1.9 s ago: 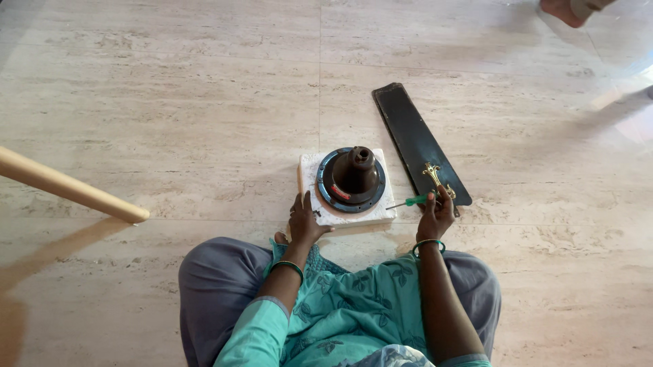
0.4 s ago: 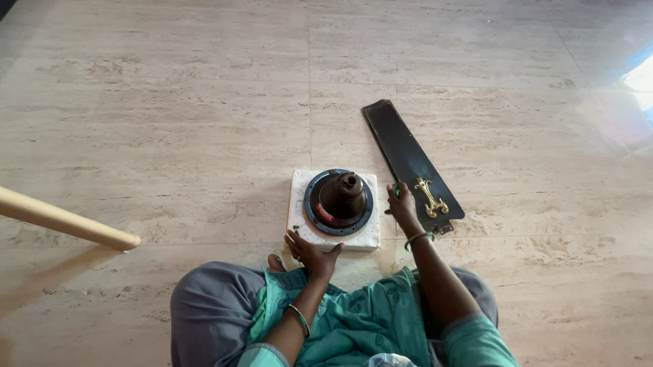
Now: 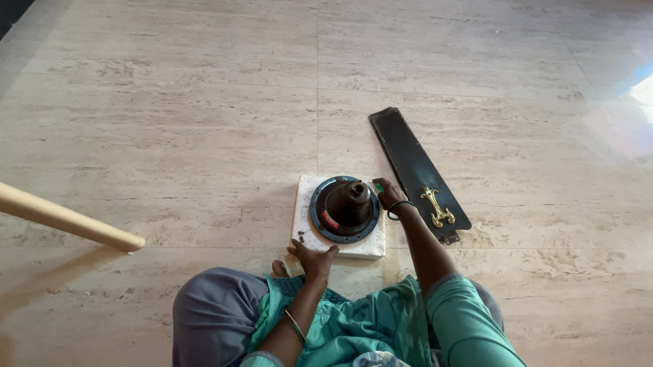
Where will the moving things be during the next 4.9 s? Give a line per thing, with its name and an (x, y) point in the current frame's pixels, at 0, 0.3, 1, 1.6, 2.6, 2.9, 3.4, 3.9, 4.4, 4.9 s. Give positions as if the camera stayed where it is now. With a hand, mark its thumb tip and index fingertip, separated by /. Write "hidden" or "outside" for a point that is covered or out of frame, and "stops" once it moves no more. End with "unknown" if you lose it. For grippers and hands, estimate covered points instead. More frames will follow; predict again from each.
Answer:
dark bell-shaped fan canopy: (351, 201) (356, 204) (360, 219) (358, 219) stops
green-handled screwdriver: (379, 188) (392, 204) (407, 238) (406, 244) (411, 241) (407, 242) (406, 238) (395, 236) (384, 241) (378, 238)
left hand: (338, 246)/(291, 240) (326, 230)/(286, 222) (370, 240)/(342, 200) (372, 231)/(358, 193) (325, 266)/(312, 231) (321, 268)/(307, 230) stops
right hand: (380, 194)/(375, 181) (391, 210)/(390, 197) (401, 240)/(406, 227) (398, 244)/(402, 236) (406, 240)/(418, 235) (406, 239)/(417, 233) (408, 239)/(425, 224) (397, 237)/(410, 224) (380, 242)/(392, 229) (371, 238)/(386, 231)

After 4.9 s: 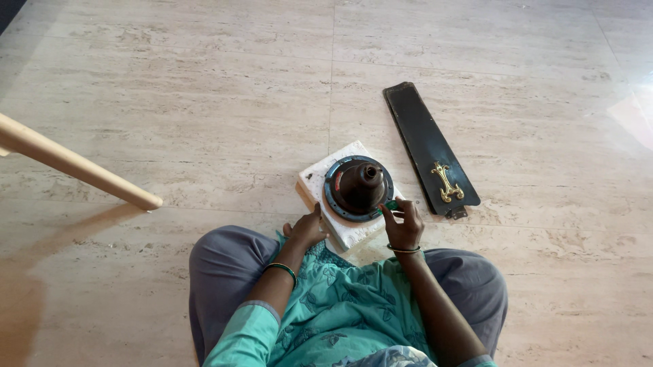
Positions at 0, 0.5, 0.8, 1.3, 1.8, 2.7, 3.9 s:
right hand: (380, 206)/(395, 200) (384, 208)/(394, 200) (378, 208)/(386, 200) (373, 213)/(372, 201) (384, 204)/(392, 198) (383, 197)/(378, 213) (403, 211)/(398, 209)

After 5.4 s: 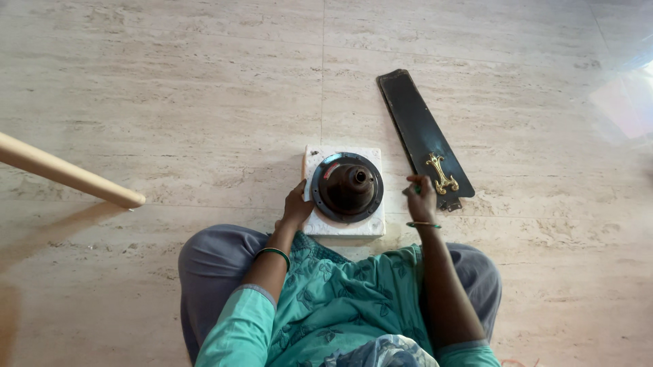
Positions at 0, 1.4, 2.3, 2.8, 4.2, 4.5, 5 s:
white foam block: (345, 194) (368, 187) (364, 194) (364, 194) (364, 194) (364, 195) (350, 194)
round ceiling fan motor: (347, 189) (374, 180) (369, 186) (369, 186) (369, 186) (367, 187) (354, 186)
dark bell-shaped fan canopy: (353, 183) (383, 171) (379, 175) (451, 196) (428, 219) stops
green-handled screwdriver: (416, 189) (413, 155) (399, 190) hidden (433, 197) (412, 204) (380, 215)
left hand: (310, 200)/(305, 178) (364, 249)/(357, 215) (333, 180)/(337, 170) (337, 181)/(336, 175) (319, 186)/(319, 184) (313, 186)/(311, 183) (302, 183)/(308, 185)
right hand: (406, 187)/(409, 181) (408, 152)/(406, 145) (374, 184)/(405, 168) (445, 195)/(470, 186) (423, 191)/(428, 188) (393, 217)/(408, 209) (372, 220)/(384, 209)

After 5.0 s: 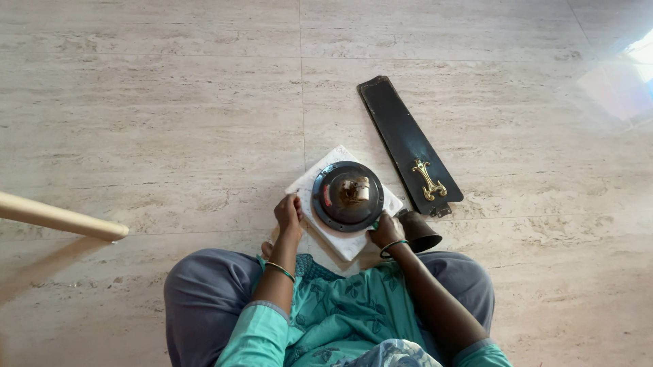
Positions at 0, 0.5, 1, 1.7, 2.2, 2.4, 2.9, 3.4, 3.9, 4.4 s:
white foam block: (344, 204) (332, 198) (327, 194) stops
round ceiling fan motor: (347, 196) (337, 192) (331, 189) stops
green-handled screwdriver: (375, 224) (382, 212) (360, 240) (414, 197) (372, 197) (372, 198) (369, 193) (363, 193) stops
left hand: (295, 195)/(301, 197) (313, 198)/(299, 219) (304, 179)/(300, 180) (302, 226)/(308, 219) (307, 222)/(308, 214) (309, 219)/(302, 208) stops
right hand: (367, 230)/(379, 217) (376, 212)/(387, 213) (354, 243)/(365, 241) (406, 200)/(414, 193) (366, 198)/(377, 181) (366, 197)/(379, 185) (362, 193)/(374, 180) (358, 195)/(355, 185) (363, 203)/(361, 193) (363, 203)/(365, 189)

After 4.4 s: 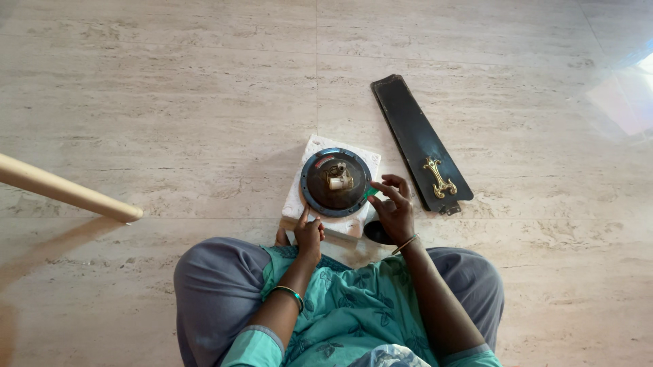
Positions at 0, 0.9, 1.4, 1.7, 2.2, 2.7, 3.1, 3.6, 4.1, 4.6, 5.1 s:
left hand: (320, 218)/(308, 204) (319, 218)/(310, 204) (317, 217)/(309, 205) (312, 221)/(314, 210) (287, 198)/(288, 194) (296, 205)/(295, 198) (298, 209)/(292, 198) (292, 210)/(288, 203) (286, 213)/(285, 205) (291, 215)/(281, 202) (332, 206)/(330, 194)

